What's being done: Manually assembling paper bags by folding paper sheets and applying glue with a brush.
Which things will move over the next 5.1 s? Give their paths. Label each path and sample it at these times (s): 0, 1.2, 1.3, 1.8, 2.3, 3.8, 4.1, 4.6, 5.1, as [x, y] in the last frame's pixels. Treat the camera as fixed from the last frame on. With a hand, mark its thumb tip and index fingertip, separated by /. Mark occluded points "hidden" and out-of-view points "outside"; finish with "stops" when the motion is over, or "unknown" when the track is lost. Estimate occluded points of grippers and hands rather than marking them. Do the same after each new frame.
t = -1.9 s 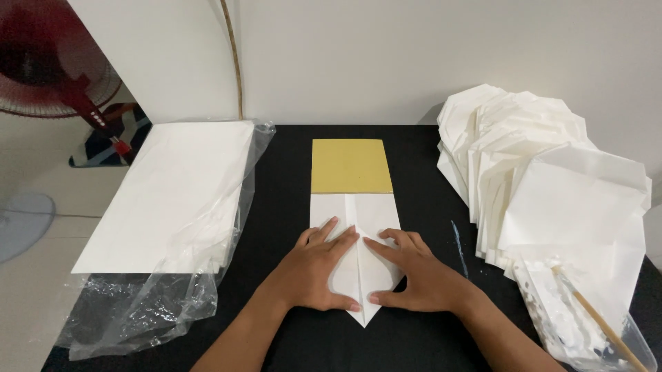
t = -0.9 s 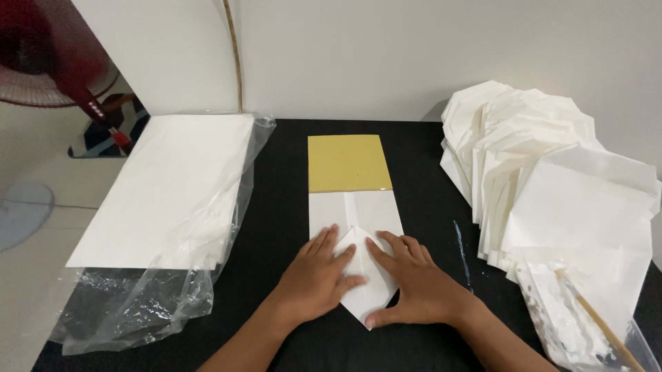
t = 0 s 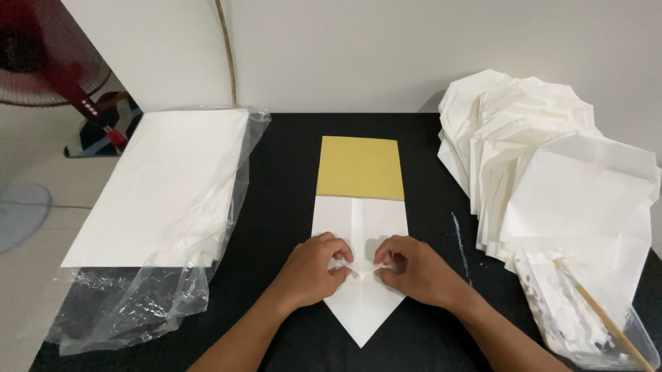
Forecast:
white paper bag folded around a yellow template: [360, 225] [358, 220] [356, 216] [356, 213] [365, 243] [362, 290] [362, 290] [367, 285] [357, 247]
wooden-handled glue brush: [607, 321] [607, 321] [607, 321] [607, 321] [607, 321] [607, 321] [607, 321] [607, 321] outside
left hand: [343, 273]/[349, 265] [350, 338]/[346, 273] [357, 340]/[346, 264] [365, 362]/[364, 268] outside/[360, 293] outside/[361, 365] [374, 364]/[361, 361] [378, 350]/[360, 361] [371, 308]/[353, 318]
right hand: [385, 277]/[381, 268] [361, 280]/[373, 265] [364, 278]/[368, 260] [368, 370]/[370, 267] outside/[374, 306] outside/[398, 362] outside/[398, 363] outside outside

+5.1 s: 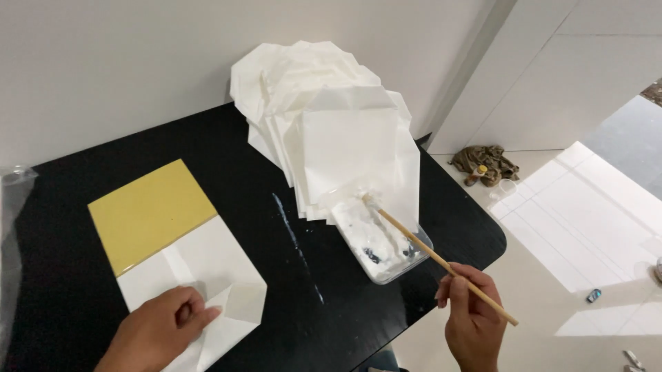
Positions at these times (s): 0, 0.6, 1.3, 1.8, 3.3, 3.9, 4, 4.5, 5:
wooden-handled glue brush: [441, 260] [489, 259] [469, 241] [490, 241] [302, 180] [313, 186] [314, 190] [321, 190] [323, 185]
left hand: [213, 310]/[198, 329] [210, 338]/[210, 294] [199, 294]/[191, 308] [205, 295]/[194, 305] [194, 303]/[193, 279] [195, 310]/[191, 282] stops
right hand: [458, 278]/[453, 268] [521, 244]/[507, 247] [516, 230]/[514, 237] [501, 224]/[491, 231] [272, 157]/[266, 177] [284, 165]/[283, 176] [282, 167]/[282, 183] [289, 162]/[286, 180] [288, 164]/[286, 178]

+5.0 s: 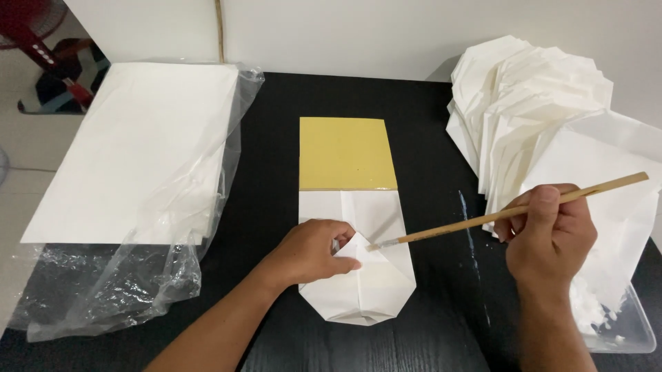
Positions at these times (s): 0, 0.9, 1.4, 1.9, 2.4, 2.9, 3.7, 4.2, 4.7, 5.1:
wooden-handled glue brush: [507, 213] [499, 212] [502, 210] [504, 211] [517, 215] [493, 213] [485, 218] [482, 226] [479, 230] [494, 232]
left hand: [351, 269]/[347, 243] [351, 269]/[347, 243] [352, 268]/[347, 245] [352, 268]/[347, 244] [352, 269]/[348, 247] [352, 268]/[349, 242] [351, 270]/[347, 245] [347, 284]/[351, 244] [343, 287]/[349, 244] [342, 287]/[350, 243]
right hand: [546, 186]/[529, 198] [541, 186]/[523, 198] [542, 183]/[526, 195] [542, 183]/[525, 195] [551, 189]/[534, 201] [529, 190]/[511, 206] [516, 194]/[501, 209] [514, 201]/[501, 217] [505, 208]/[495, 222] [517, 211]/[506, 224]

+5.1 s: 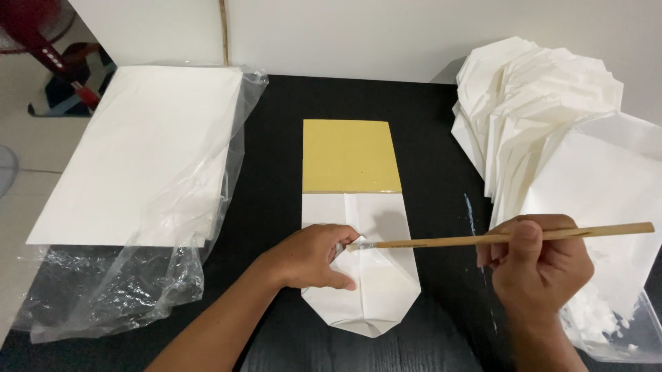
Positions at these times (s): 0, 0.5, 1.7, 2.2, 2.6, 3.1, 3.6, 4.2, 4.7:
white paper bag folded around a yellow template: [355, 217] [353, 217] [356, 223] [358, 226] [361, 230] [360, 229] [359, 230] [362, 231] [364, 237]
wooden-handled glue brush: [500, 239] [510, 239] [540, 246] [547, 367] outside outside outside outside outside
left hand: [345, 292]/[353, 248] [345, 293]/[352, 249] [355, 353]/[358, 315] [370, 354]/[373, 337] [368, 364]/[382, 341] [375, 365]/[394, 349] [384, 357]/[381, 346] outside/[389, 359] [363, 354]/[382, 337]
right hand: [523, 217]/[512, 230] [541, 220]/[526, 233] [644, 209]/[596, 221] [603, 361]/outside outside outside outside outside outside

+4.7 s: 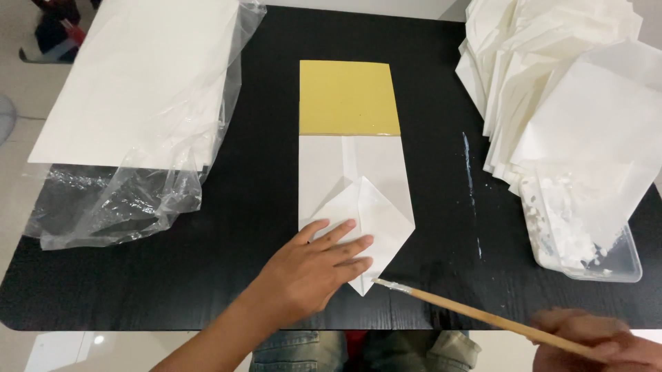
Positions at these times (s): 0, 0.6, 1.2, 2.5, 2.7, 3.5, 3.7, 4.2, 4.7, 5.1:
wooden-handled glue brush: [509, 325] [499, 332] [496, 323] [499, 313] [493, 304] [653, 273] [646, 286] [635, 291] stops
left hand: [347, 277]/[367, 263] [342, 278]/[365, 260] [332, 284]/[363, 252] [331, 290]/[360, 241] [330, 289]/[360, 241] [346, 310]/[356, 249] [343, 297]/[330, 229] [345, 232]/[346, 177] [338, 231]/[348, 183] [330, 253]/[356, 223]
right hand: [614, 343]/[595, 340] [535, 357]/[544, 363] [596, 341]/[588, 343] [597, 327]/[573, 304] [587, 322]/[568, 304] outside outside [566, 316]/[591, 325] [383, 257]/[384, 202] [388, 255]/[369, 223]

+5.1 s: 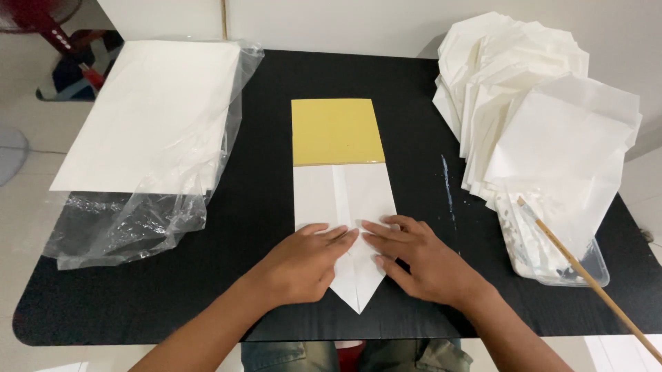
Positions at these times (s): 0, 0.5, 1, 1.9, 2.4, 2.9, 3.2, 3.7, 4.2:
white paper bag folded around a yellow template: [342, 195] [342, 207] [343, 245] [336, 245] [299, 244] [342, 227] [336, 227] [337, 231] [337, 233]
wooden-handled glue brush: [590, 279] [590, 279] [590, 279] [621, 307] [644, 268] [494, 305] [465, 302] [468, 321] [468, 324]
left hand: [328, 263]/[350, 236] [354, 342]/[351, 259] [336, 353]/[354, 326] outside/[324, 367] [284, 349]/[293, 337] [341, 349]/[329, 351] [344, 344]/[335, 319] [346, 349]/[330, 294] [344, 351]/[328, 291]
right hand: [380, 263]/[362, 235] [373, 318]/[360, 261] [379, 365]/[374, 347] [633, 353]/[655, 343] outside [540, 306]/[551, 317] [525, 264]/[511, 285] [536, 288]/[523, 293] [524, 289]/[512, 303]

